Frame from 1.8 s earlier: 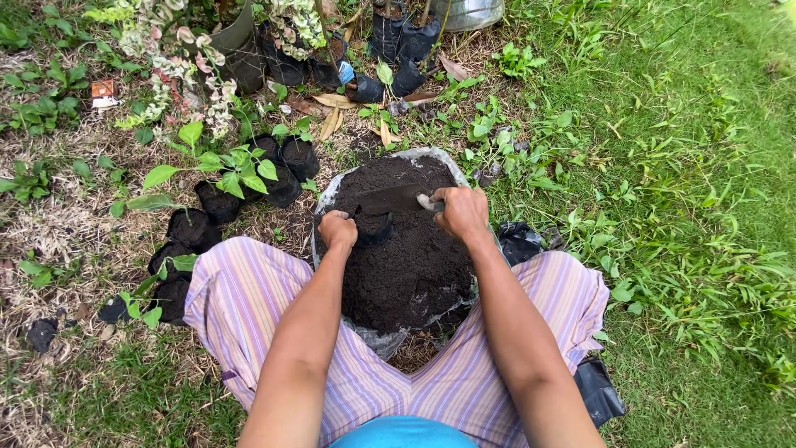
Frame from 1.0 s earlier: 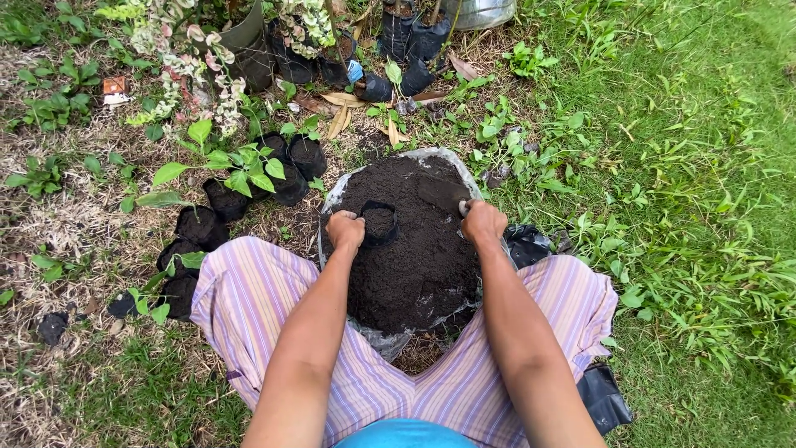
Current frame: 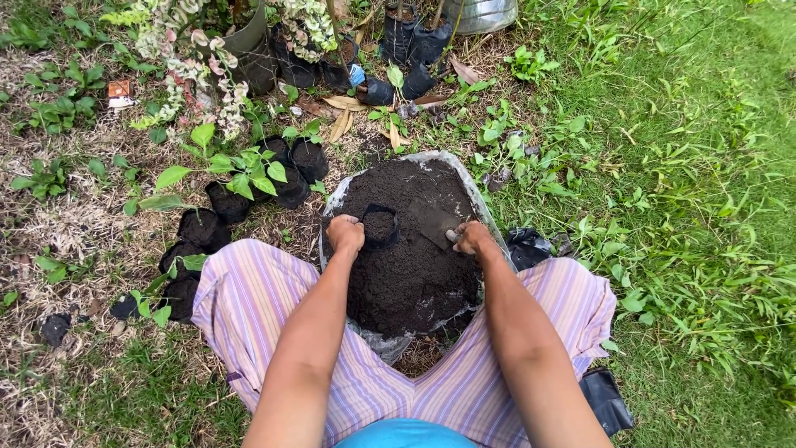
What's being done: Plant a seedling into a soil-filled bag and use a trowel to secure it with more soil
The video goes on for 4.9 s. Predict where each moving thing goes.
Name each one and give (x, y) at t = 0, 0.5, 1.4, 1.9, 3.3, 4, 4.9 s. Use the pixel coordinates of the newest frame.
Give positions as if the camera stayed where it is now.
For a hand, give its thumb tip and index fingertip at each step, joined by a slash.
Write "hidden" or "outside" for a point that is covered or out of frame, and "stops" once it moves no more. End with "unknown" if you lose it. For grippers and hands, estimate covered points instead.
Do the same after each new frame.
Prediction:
metal hand trowel: (439, 228) (443, 240) (441, 237) (443, 222) (405, 200) (407, 202) (415, 202)
right hand: (455, 247)/(456, 231) (462, 257)/(457, 241) (457, 245)/(461, 242) (458, 232)/(461, 228) (451, 210)/(436, 202) (454, 210)/(439, 202) (453, 215)/(449, 207)

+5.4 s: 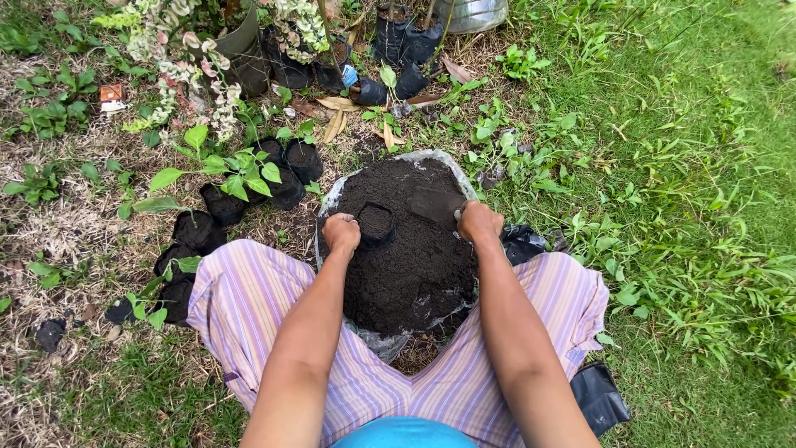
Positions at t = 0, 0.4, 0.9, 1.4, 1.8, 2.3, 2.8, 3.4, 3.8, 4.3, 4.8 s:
metal hand trowel: (443, 209) (441, 216) (435, 239) (437, 209) (412, 200) (414, 187) (439, 212) (438, 221) (435, 221) (433, 214) (433, 214)
right hand: (458, 216)/(463, 212) (467, 232)/(465, 223) (457, 247)/(454, 236) (452, 223)/(460, 220) (446, 226)/(441, 201) (452, 210)/(443, 198) (449, 233)/(454, 221) (449, 252)/(457, 241) (441, 249)/(449, 242) (385, 214)/(405, 226) (392, 218)/(399, 218)

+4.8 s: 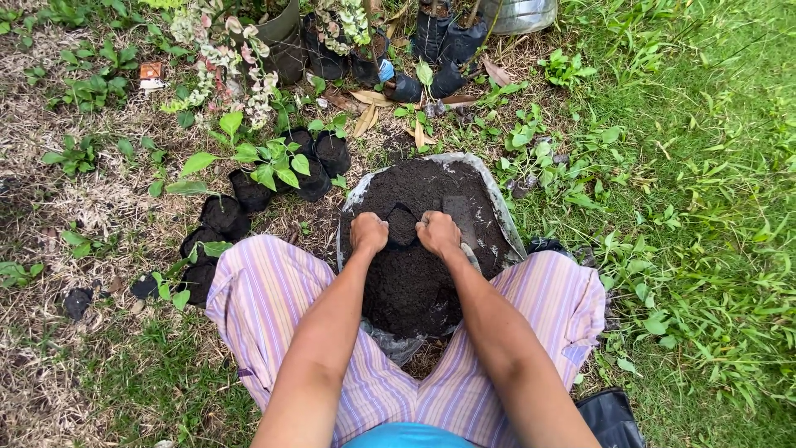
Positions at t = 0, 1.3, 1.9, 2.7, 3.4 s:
left hand: (387, 224)/(382, 226) (385, 228)/(385, 231) (390, 234)/(383, 232) (393, 229)/(386, 229) (402, 211)/(395, 223)

